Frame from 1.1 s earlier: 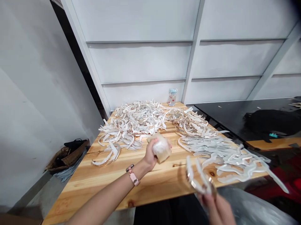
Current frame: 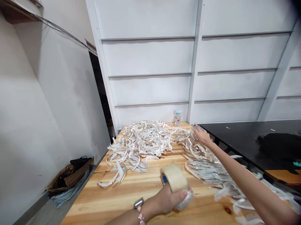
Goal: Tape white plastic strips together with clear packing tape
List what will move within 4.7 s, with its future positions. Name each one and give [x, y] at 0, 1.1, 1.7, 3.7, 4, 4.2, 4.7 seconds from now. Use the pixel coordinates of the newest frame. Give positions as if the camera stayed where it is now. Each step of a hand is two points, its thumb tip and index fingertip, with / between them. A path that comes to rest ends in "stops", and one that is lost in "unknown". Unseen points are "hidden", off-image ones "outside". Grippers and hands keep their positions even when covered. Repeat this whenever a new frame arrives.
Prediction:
roll of clear packing tape: [174, 179] [176, 184] [176, 184] [145, 158] [144, 160] [143, 163] [153, 169]
curved white plastic strip with gold trim: hidden hidden [164, 149] [173, 198] [173, 193] [176, 177] [179, 182]
left hand: [186, 192]/[190, 191] [193, 205]/[195, 199] [192, 202]/[195, 197] [157, 156]/[154, 154] unknown
right hand: [192, 131]/[193, 127] [152, 155]/[152, 149] [155, 139]/[156, 138] [179, 206]/[179, 198] [178, 199]/[178, 198] [183, 188]/[181, 188] [184, 184]/[183, 191]

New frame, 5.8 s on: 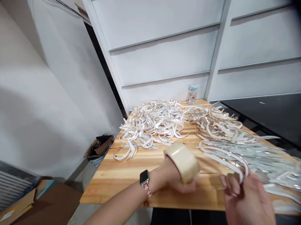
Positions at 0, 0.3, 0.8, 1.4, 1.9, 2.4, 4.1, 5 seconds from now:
roll of clear packing tape: [182, 161] [165, 146] [154, 138] [198, 177] [196, 175] [196, 176] [161, 150] [181, 151]
curved white plastic strip with gold trim: [228, 159] [216, 178] [188, 197] [198, 220] [197, 219] [197, 220] [189, 190] [195, 197]
left hand: [196, 185]/[191, 180] [182, 154]/[178, 155] [160, 136]/[163, 133] [209, 210]/[200, 205] [209, 207]/[202, 204] [208, 209]/[200, 203] [178, 153]/[179, 145] [198, 168]/[200, 168]
right hand: [237, 169]/[240, 179] [232, 193]/[226, 198] [194, 214]/[187, 219] [195, 215]/[186, 214] [200, 214]/[189, 213] [200, 215]/[193, 210] [200, 212]/[187, 214] [199, 213]/[189, 213]

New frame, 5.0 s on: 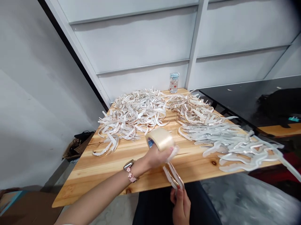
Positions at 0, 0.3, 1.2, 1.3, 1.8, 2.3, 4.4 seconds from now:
roll of clear packing tape: [160, 139] [164, 144] [176, 158] [165, 145] [164, 143] [154, 135] hidden
curved white plastic strip with gold trim: [174, 177] [175, 177] [178, 177] [178, 177] [177, 179] [178, 180] [186, 186]
right hand: [177, 189]/[169, 191] [178, 190]/[171, 192] [181, 190]/[173, 188] [182, 189]/[173, 190] [180, 191]/[172, 195] [184, 200]/[176, 203] [183, 191]/[176, 200]

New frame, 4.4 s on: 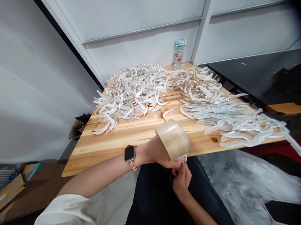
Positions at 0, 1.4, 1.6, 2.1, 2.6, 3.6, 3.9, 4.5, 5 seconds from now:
roll of clear packing tape: hidden [167, 132] [155, 118] [155, 119] [170, 141] [177, 142] [179, 142] [173, 132] [170, 135]
curved white plastic strip with gold trim: [183, 159] [181, 157] [176, 151] hidden hidden [175, 161] [176, 162] [179, 163] [180, 164]

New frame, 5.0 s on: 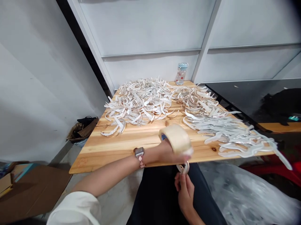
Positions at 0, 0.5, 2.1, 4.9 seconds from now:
roll of clear packing tape: [175, 139] [167, 146] hidden [149, 123]
curved white plastic strip with gold trim: [183, 167] [189, 155] [177, 182] hidden
left hand: [195, 157]/[188, 152] [170, 136]/[180, 153] unknown
right hand: [182, 174]/[176, 181] [195, 155]/[209, 172] [173, 168]/[174, 182] [175, 111]/[170, 106]

